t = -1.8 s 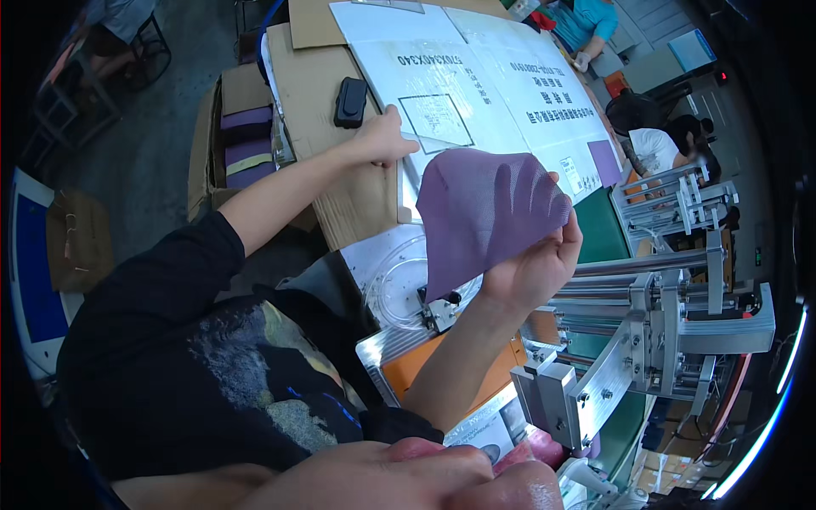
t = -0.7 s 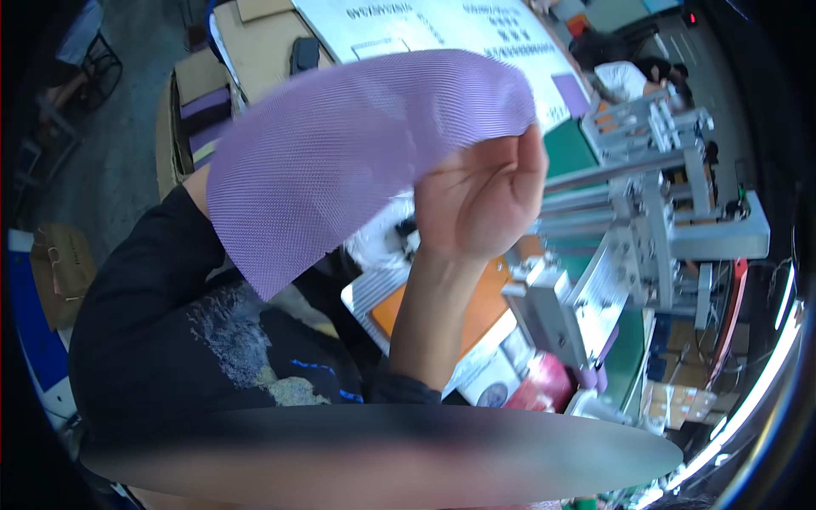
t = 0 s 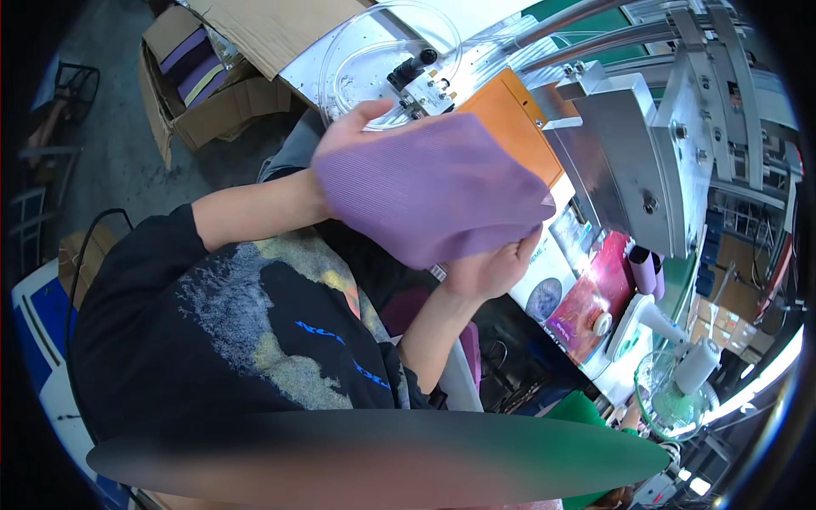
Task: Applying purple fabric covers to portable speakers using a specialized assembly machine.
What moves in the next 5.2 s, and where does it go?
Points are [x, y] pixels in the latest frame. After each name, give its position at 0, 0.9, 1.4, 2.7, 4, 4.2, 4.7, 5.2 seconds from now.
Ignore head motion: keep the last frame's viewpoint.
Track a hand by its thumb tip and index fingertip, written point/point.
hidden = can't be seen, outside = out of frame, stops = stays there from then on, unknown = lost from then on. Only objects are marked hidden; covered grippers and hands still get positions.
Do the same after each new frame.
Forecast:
purple mesh fabric sheet: [431, 189] [512, 183] [516, 173] [483, 172] [479, 166] stops
left hand: [392, 102]/[448, 119] [491, 186]/[503, 153] [476, 224]/[500, 132] [379, 211]/[398, 184] [375, 202]/[353, 186] [375, 201]/[350, 186] [383, 203]/[357, 189] [369, 201]/[340, 188]
right hand: [537, 226]/[539, 194] [593, 199]/[573, 159] [608, 209]/[593, 158] [591, 188]/[586, 156] [417, 260]/[445, 238] [414, 257]/[441, 239] [486, 354]/[478, 347] [365, 381]/[370, 395]

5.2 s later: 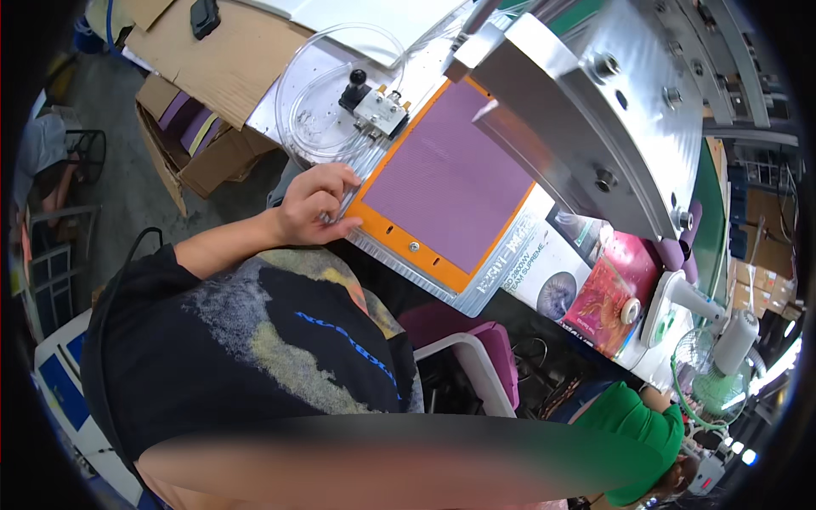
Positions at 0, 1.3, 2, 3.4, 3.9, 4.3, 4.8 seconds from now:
black speaker shell: hidden [461, 280] [473, 284] [549, 224] [540, 224] [556, 226] [554, 217]
left hand: [357, 221]/[327, 214] [416, 332]/[461, 234] [418, 321]/[477, 238] [466, 288]/[537, 204] [461, 272]/[525, 185] [481, 277]/[539, 198] [475, 271]/[539, 184]
right hand: [402, 394]/[408, 408] [511, 312]/[535, 269] [518, 289]/[574, 210] [635, 336]/[638, 273] [622, 343]/[637, 291] [628, 338]/[639, 281] [629, 330]/[644, 264]

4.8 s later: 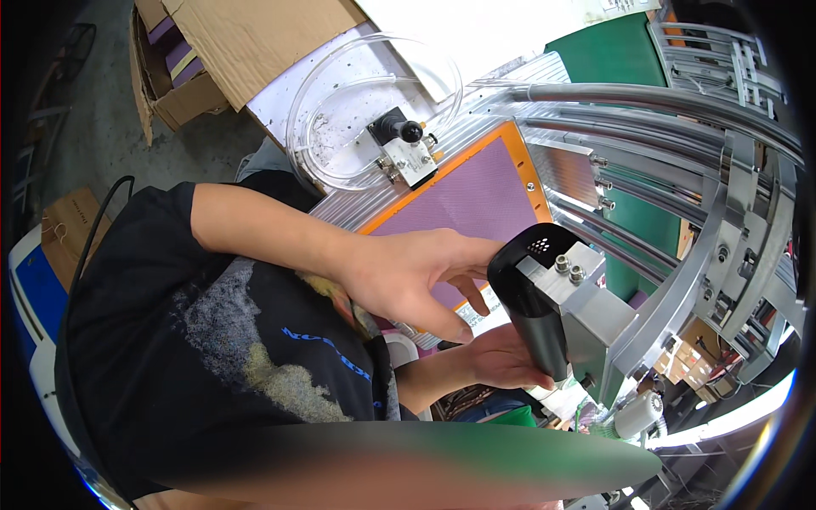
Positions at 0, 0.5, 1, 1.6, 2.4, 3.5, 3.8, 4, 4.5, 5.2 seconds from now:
black speaker shell: [529, 296] [538, 295] [514, 290] [456, 222] [406, 266] [446, 221] [450, 250] [473, 241] [459, 249] [430, 258]
left hand: [463, 343]/[534, 281] [467, 343]/[537, 279] [449, 345]/[525, 272] [396, 209]/[450, 180] [370, 173]/[397, 148] [429, 245]/[482, 215] [442, 284]/[478, 259] [448, 287]/[497, 248] [435, 265]/[485, 233] [385, 239]/[429, 224]
right hand: [554, 390]/[582, 345] [558, 389]/[579, 347] [549, 361]/[566, 332] [527, 275]/[520, 254] [498, 284]/[508, 268] [509, 264]/[504, 231] [516, 311]/[537, 252] [560, 288]/[563, 244] [542, 314]/[524, 272] [557, 309]/[469, 261]

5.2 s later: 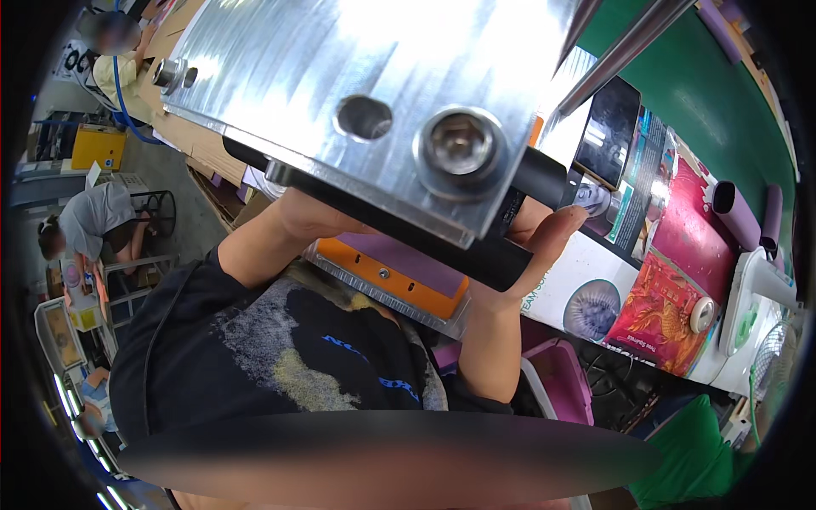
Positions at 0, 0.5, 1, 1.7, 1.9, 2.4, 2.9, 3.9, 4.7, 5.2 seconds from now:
purple mesh fabric sheet: [402, 259] [402, 259] [402, 259] [402, 259] [402, 259] [402, 259] [402, 259] [439, 165] [446, 223] [445, 198]
black speaker shell: [389, 223] [381, 215] [531, 143] [523, 198] [508, 203] [533, 218] [544, 201] [534, 124] [509, 193] [494, 189]
left hand: [370, 231]/[392, 198] [380, 231]/[405, 194] [335, 77]/[337, 51] [343, 82]/[346, 60] [341, 87]/[343, 72] [373, 98]/[371, 82] [388, 240]/[381, 222] [436, 220]/[424, 214] [386, 262]/[391, 231] [391, 273]/[386, 260]
right hand: [586, 212]/[448, 213] [600, 238]/[482, 190] [547, 221]/[611, 157] [532, 251]/[568, 206] [525, 249]/[557, 198] [542, 256]/[579, 208] [551, 255]/[586, 204] [551, 129]/[561, 118] [513, 232]/[536, 157] [510, 226]/[546, 177]

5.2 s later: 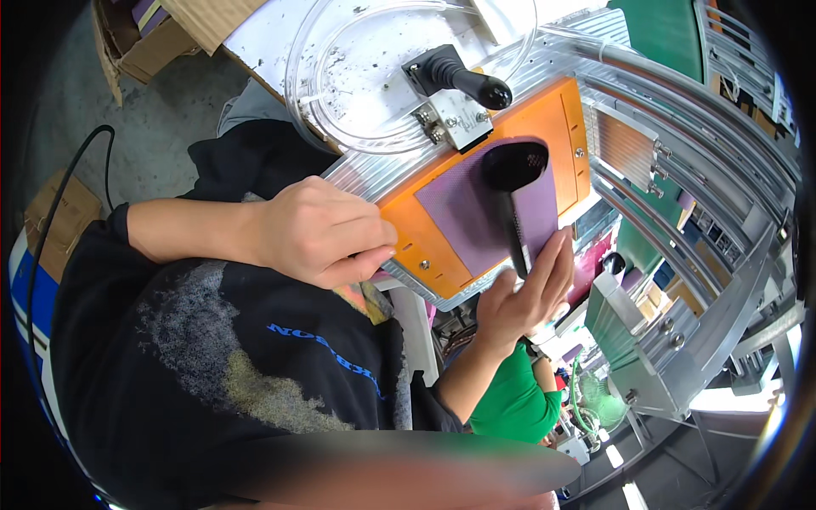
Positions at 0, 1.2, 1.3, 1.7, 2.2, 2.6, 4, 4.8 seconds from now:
purple mesh fabric sheet: [491, 210] [497, 263] [502, 307] [469, 340] [472, 298] [444, 283] [421, 304] [420, 302]
black speaker shell: [513, 198] [498, 263] [526, 324] [489, 378] [481, 313] [449, 304] [430, 319] [429, 319]
left hand: [380, 248]/[385, 238] [384, 279]/[390, 253] [421, 349]/[475, 262] [433, 358]/[516, 305] [428, 357]/[503, 270] [495, 259]/[502, 284] [479, 271]/[476, 305] [477, 288]/[476, 292]
right hand: [518, 253]/[563, 227] [451, 289]/[534, 273] [401, 296]/[486, 289] [429, 324]/[493, 282] [427, 307]/[476, 280] [359, 369]/[394, 341] [481, 341]/[537, 276] [492, 360]/[561, 292]

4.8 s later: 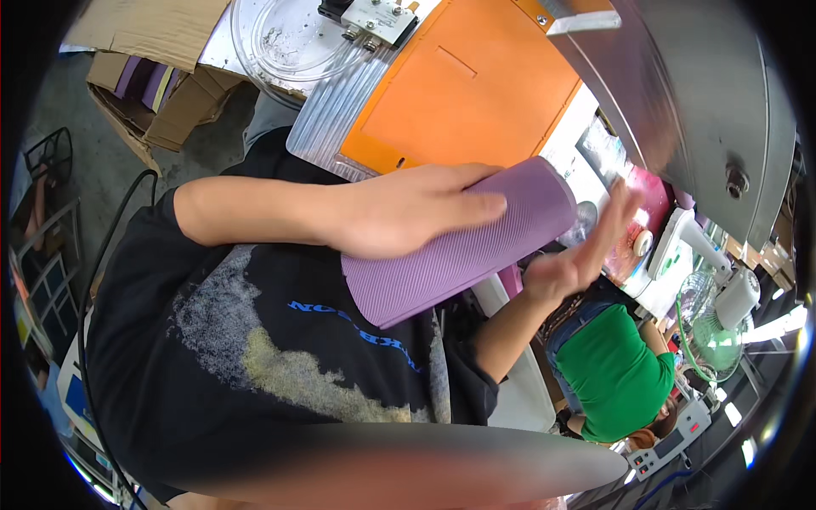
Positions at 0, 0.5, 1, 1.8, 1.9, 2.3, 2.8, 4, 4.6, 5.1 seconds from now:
purple mesh fabric sheet: [459, 249] [494, 166] [478, 152] [462, 132] [464, 130] [466, 128] [468, 139] hidden hidden hidden
black speaker shell: [459, 249] [494, 166] [478, 152] [462, 132] [464, 130] [466, 128] [468, 139] hidden hidden hidden
left hand: [495, 187]/[510, 209] [444, 149]/[502, 100] [409, 147]/[475, 70] [399, 133]/[467, 43] [402, 133]/[471, 39] unknown
right hand: [553, 284]/[614, 185] [482, 225]/[567, 180] [478, 222]/[575, 161] [467, 211]/[579, 137] [470, 211]/[584, 136] [477, 215]/[594, 140] [465, 221]/[591, 158] [620, 175]/[625, 178] [570, 241]/[563, 219] [228, 104]/[250, 82]

